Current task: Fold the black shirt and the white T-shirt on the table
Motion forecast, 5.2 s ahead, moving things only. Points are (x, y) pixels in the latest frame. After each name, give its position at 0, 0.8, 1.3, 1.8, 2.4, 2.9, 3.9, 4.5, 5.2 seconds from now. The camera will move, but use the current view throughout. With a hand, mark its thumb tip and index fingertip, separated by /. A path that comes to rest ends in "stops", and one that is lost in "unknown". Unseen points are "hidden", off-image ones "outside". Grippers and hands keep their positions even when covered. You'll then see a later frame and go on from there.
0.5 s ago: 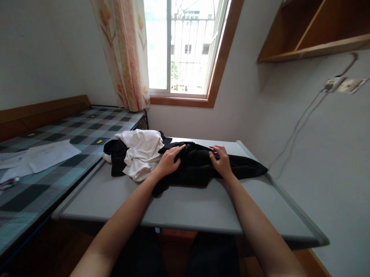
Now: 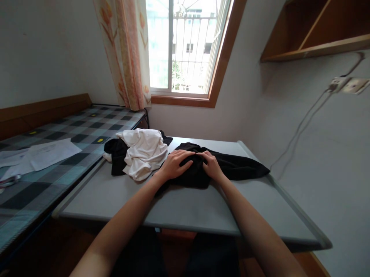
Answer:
black shirt with pink lettering: (199, 168) (203, 165) (203, 165) (205, 165) (201, 169) (202, 179) (242, 165) (240, 177) (228, 161)
left hand: (191, 162)/(196, 153) (185, 156)/(186, 157) (180, 159)/(187, 156) (189, 172)/(192, 167) (191, 162)/(197, 163) (185, 161)/(187, 149) (161, 130)/(160, 128) (185, 178)/(192, 156) (192, 139)/(190, 138)
right hand: (200, 160)/(195, 156) (226, 148)/(227, 150) (225, 149)/(225, 149) (223, 149)/(224, 150) (195, 162)/(196, 155) (205, 169)/(198, 160) (289, 149)/(286, 148) (273, 176)/(266, 168) (248, 147)/(246, 147)

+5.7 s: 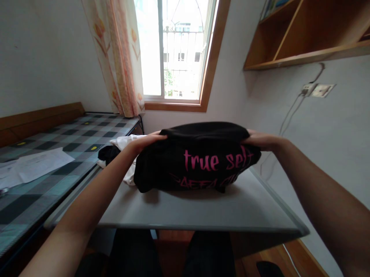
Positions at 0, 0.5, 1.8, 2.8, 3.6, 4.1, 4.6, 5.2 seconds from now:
black shirt with pink lettering: (198, 158) (206, 206) (201, 163) (201, 161) (205, 160) (203, 151) (202, 151) (204, 161)
left hand: (170, 145)/(172, 142) (160, 155)/(159, 148) (192, 162)/(188, 154) (168, 148)/(167, 149) (177, 173)/(181, 163) (181, 156)/(181, 152) (173, 159)/(178, 153) (170, 170)/(178, 165)
right hand: (234, 142)/(227, 139) (262, 196)/(251, 190) (211, 162)/(212, 155) (232, 161)/(231, 162) (225, 180)/(222, 164) (218, 161)/(217, 155) (222, 165)/(220, 161) (224, 179)/(221, 168)

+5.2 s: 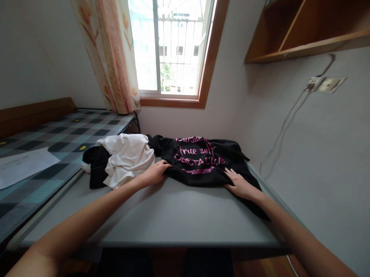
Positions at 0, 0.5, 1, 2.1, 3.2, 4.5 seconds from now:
black shirt with pink lettering: (201, 162) (198, 152) (196, 147) (202, 165) (201, 178) (203, 180)
left hand: (164, 173)/(172, 167) (168, 159)/(172, 153) (168, 148)/(172, 143) (163, 168)/(161, 152) (148, 199)/(155, 177) unknown
right hand: (223, 183)/(219, 170) (214, 162)/(213, 155) (213, 155)/(216, 150) (243, 187)/(242, 183) (247, 193)/(243, 182) (237, 196)/(233, 182)

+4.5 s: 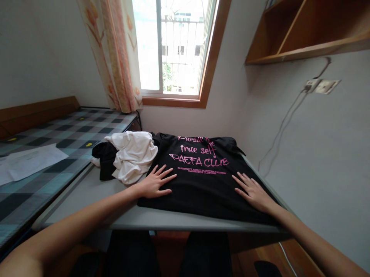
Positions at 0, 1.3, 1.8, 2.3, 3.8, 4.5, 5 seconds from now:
black shirt with pink lettering: (203, 175) (203, 178) (204, 178) (204, 179) (202, 187) (204, 186) (204, 189)
right hand: (234, 189)/(231, 177) (237, 152)/(240, 154) (234, 165)/(234, 161) (228, 177)/(228, 167) stops

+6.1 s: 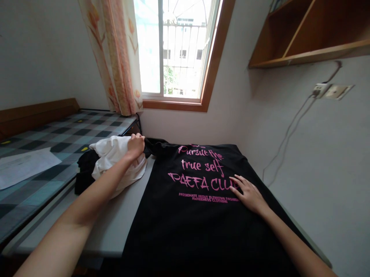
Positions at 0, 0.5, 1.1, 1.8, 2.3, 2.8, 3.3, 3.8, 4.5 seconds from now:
left hand: (143, 139)/(145, 140) (163, 149)/(166, 146) (178, 167)/(176, 158) (166, 145)/(166, 145) (165, 140)/(165, 140) (188, 157)/(182, 150) (189, 157)/(184, 149) (187, 158)/(183, 151) (186, 158)/(183, 151)
right hand: (230, 187)/(229, 178) (230, 187)/(229, 178) (225, 175)/(225, 171) (215, 163)/(218, 157) unknown

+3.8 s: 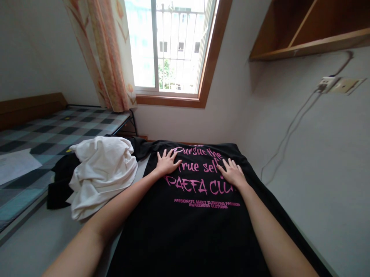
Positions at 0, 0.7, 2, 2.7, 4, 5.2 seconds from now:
left hand: (182, 161)/(178, 152) (181, 161)/(178, 152) (181, 161)/(178, 153) (141, 143)/(141, 141) (148, 146)/(146, 144) (152, 185)/(151, 183)
right hand: (218, 165)/(224, 159) (228, 149)/(231, 145) (205, 161)/(209, 155) (209, 162)/(210, 157) (210, 163)/(210, 157) (210, 167)/(211, 162)

